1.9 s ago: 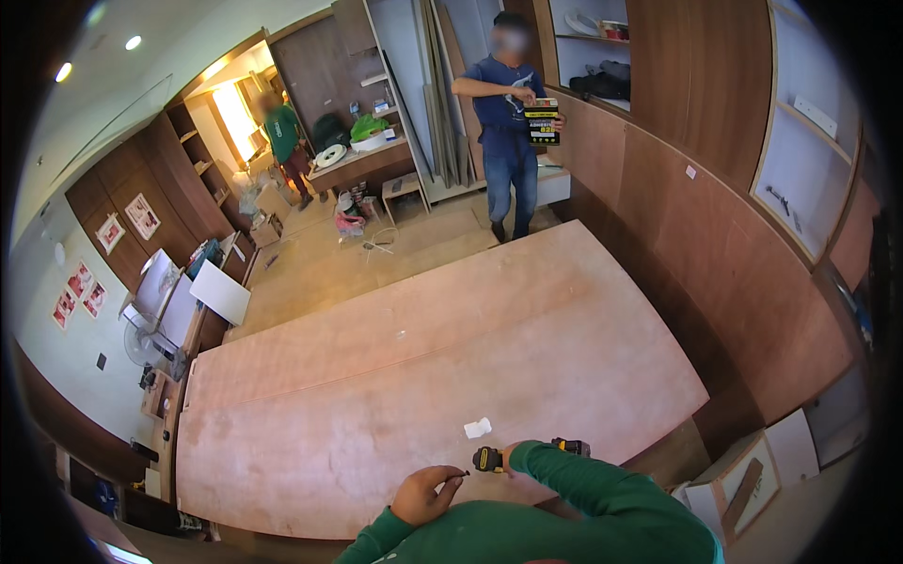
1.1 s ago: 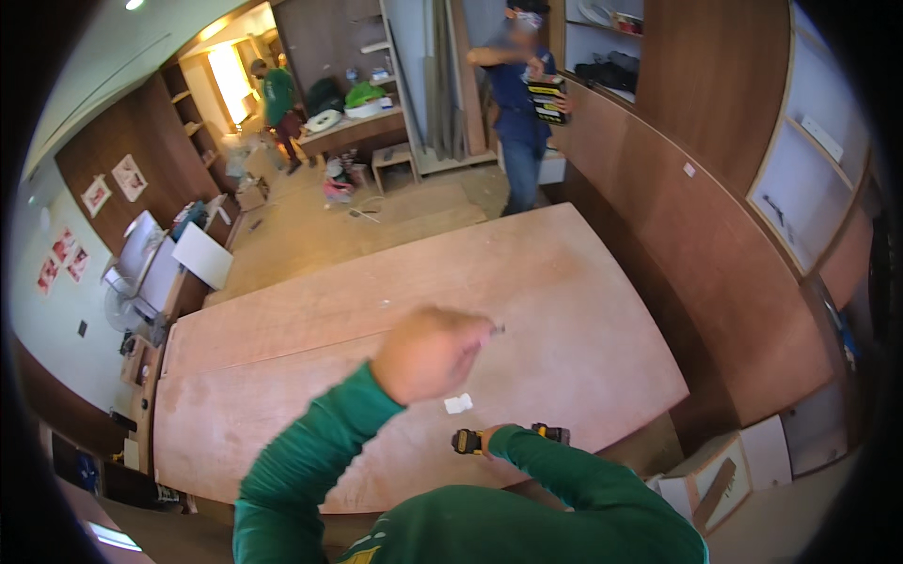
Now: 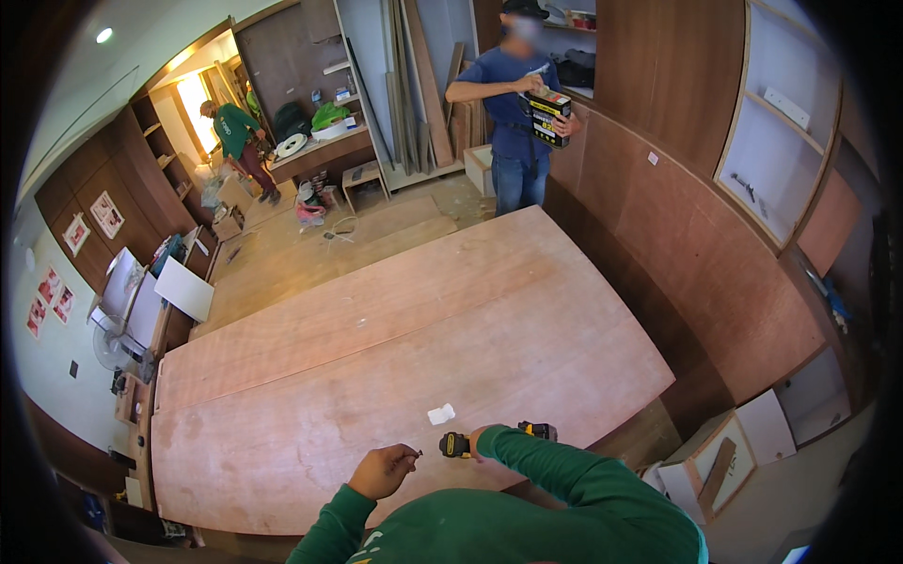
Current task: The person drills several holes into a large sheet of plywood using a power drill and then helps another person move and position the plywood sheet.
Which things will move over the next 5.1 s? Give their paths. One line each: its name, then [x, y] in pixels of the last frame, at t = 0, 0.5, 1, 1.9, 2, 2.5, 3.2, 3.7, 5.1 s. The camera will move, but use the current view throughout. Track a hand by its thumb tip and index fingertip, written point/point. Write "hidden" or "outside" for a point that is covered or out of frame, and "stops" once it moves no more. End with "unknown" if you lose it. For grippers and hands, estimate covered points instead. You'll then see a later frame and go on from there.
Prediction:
yellow and black cordless drill: [456, 446] [493, 433] [501, 366] [515, 419] [514, 423] [526, 423] [518, 425] stops
pair of dark screws: [418, 454] [383, 396] [403, 380] [364, 493] [368, 487] [380, 468] [398, 469] [401, 473] [410, 475]
left hand: [413, 460]/[414, 459] [378, 404]/[378, 403] [406, 391]/[409, 397] [363, 495]/[363, 499] [366, 491]/[365, 492] [379, 472]/[379, 473] [395, 474]/[394, 473] [399, 479]/[398, 475] [406, 481]/[405, 480]
right hand: [480, 461]/[481, 451] [497, 458]/[514, 456] [486, 413]/[480, 389] [511, 439]/[527, 439] [513, 443]/[531, 440] [523, 446]/[542, 446] [520, 449]/[538, 445] stops

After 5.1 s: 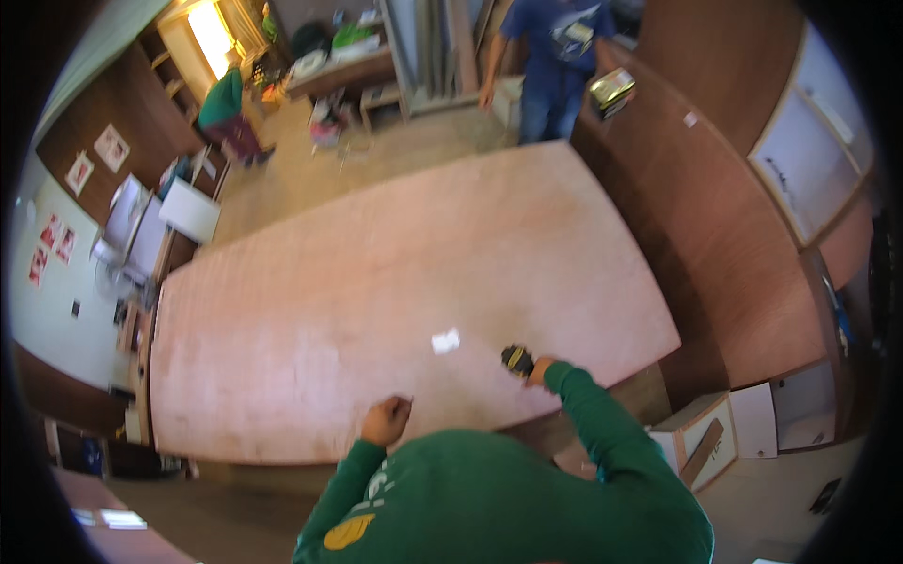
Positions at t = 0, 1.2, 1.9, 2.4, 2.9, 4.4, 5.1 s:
yellow and black cordless drill: [519, 362] [527, 357] [528, 361] [530, 358] [530, 355] [427, 227] [417, 228]
pair of dark screws: [409, 402] [371, 345] stops
left hand: [406, 408]/[404, 407] [371, 351]/[371, 351] [377, 353]/[375, 352] [379, 348]/[375, 351] [348, 331]/[346, 331] unknown
right hand: [520, 389]/[535, 381] [521, 383]/[533, 385] [521, 386]/[534, 389] [519, 379]/[533, 385] [517, 373]/[535, 381] [428, 249]/[432, 245] [427, 244]/[429, 239]

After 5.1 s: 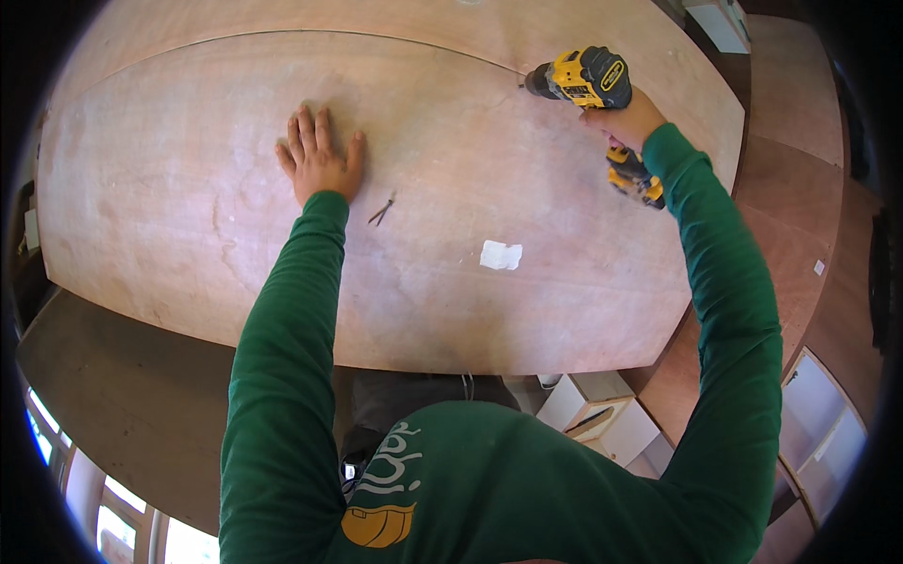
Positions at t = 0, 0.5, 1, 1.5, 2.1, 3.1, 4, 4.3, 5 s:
yellow and black cordless drill: [587, 80] [582, 76] [638, 167] [635, 175] [642, 181] [634, 157] [562, 346] [567, 341] [557, 377]
single dark screw: hidden hidden hidden hidden hidden [529, 95] [401, 167] [368, 190] [381, 160]
left hand: [357, 134]/[321, 107] [371, 125]/[339, 95] [636, 72]/[618, 57] [628, 69]/[614, 57] [642, 65]/[628, 57] [501, 69]/[513, 56] [398, 212]/[377, 197] [387, 210]/[379, 201] [345, 238]/[344, 238]
right hand: [586, 121]/[588, 111] [580, 116]/[587, 110] [587, 113]/[600, 115] [583, 116]/[596, 117] [591, 116]/[606, 120] [605, 188]/[609, 182] [539, 367]/[545, 353] [539, 361]/[545, 355] [533, 386]/[540, 385]

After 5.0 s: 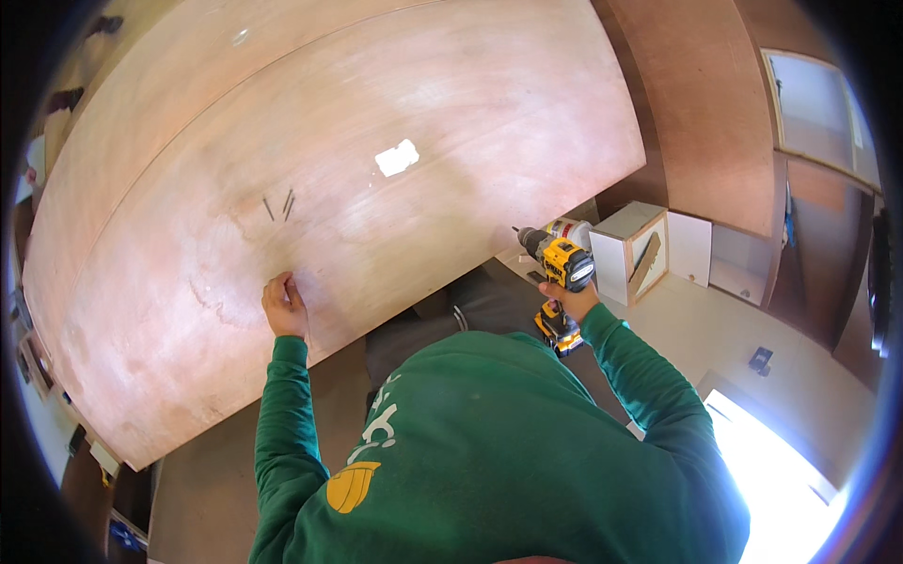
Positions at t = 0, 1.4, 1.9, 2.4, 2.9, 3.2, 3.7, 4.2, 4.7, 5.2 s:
yellow and black cordless drill: [563, 262] [650, 186] [636, 176] [668, 200] [637, 162] [634, 169] [662, 196] [684, 191] [687, 185] [694, 161]
left hand: [292, 278]/[292, 278] [418, 274]/[407, 274] [445, 227]/[435, 221] [689, 189]/[687, 162] [680, 183]/[676, 177] [679, 190]/[675, 180] [551, 231]/[544, 206] [542, 236]/[535, 206] [545, 232]/[538, 206] [710, 154]/[705, 137]
right hand: [543, 286]/[552, 278] [634, 203]/[635, 204] [650, 188]/[645, 181] [645, 187]/[638, 180] [642, 183]/[635, 175] [638, 188]/[631, 177] [658, 215]/[658, 201] [674, 202]/[675, 201] [677, 197]/[679, 196] [692, 181]/[693, 179]

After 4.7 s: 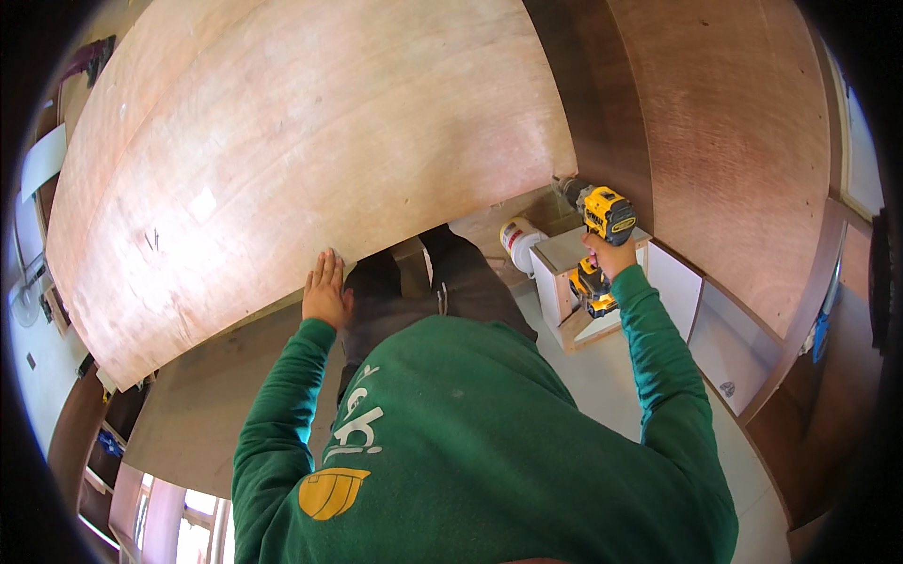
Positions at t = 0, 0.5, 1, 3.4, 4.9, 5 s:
yellow and black cordless drill: [605, 214] [608, 171] [600, 182] [588, 216] stops
left hand: [346, 289]/[338, 258] [591, 147]/[589, 116] [636, 172]/[618, 159] [628, 199]/[619, 190] [635, 192]/[625, 188] [640, 199]/[629, 193]
right hand: [585, 236]/[590, 234] [602, 206]/[608, 203] [579, 200]/[590, 207] [593, 233]/[596, 226] [602, 234]/[603, 228] [601, 234]/[602, 229]

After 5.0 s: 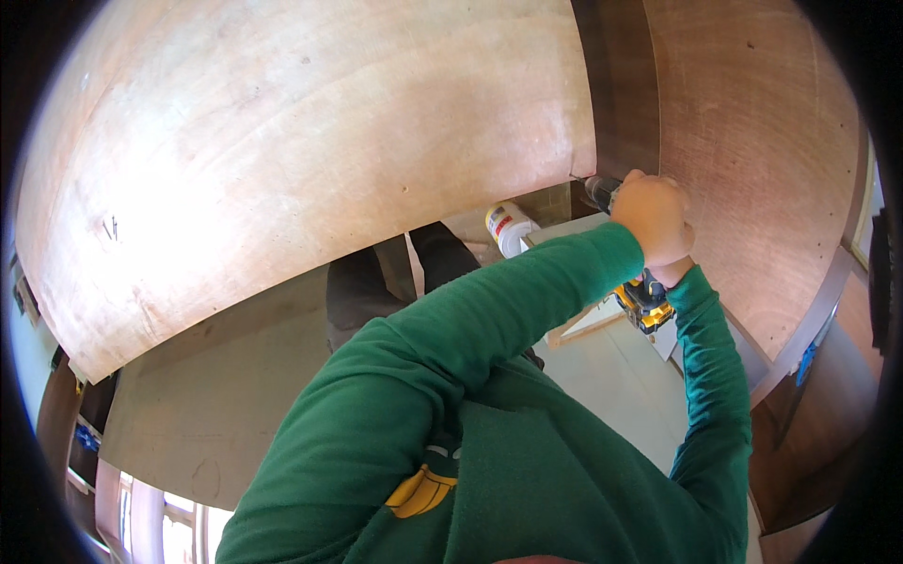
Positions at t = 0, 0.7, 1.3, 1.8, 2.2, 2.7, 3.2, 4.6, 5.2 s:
yellow and black cordless drill: [624, 228] [662, 272] [613, 271] [636, 286] [624, 286] [618, 279] [529, 213] hidden [384, 241]
pair of dark screws: [114, 227] [114, 227] [114, 227] [114, 227] [114, 227] [114, 227] [114, 227] [99, 196] [123, 249]
left hand: [683, 228]/[671, 217] [569, 176]/[569, 171] [576, 169]/[575, 166] [586, 182]/[581, 177] [584, 168]/[580, 162] [577, 148]/[572, 143] [228, 226]/[233, 207] [107, 191]/[109, 187] [119, 243]/[117, 229]
right hand: [627, 250]/[627, 244] [630, 296]/[636, 286] [577, 296]/[580, 285] [603, 311]/[607, 299] [585, 309]/[582, 306] [573, 278]/[576, 270] [519, 254]/[528, 232] [313, 222]/[317, 191] [372, 280]/[381, 243]

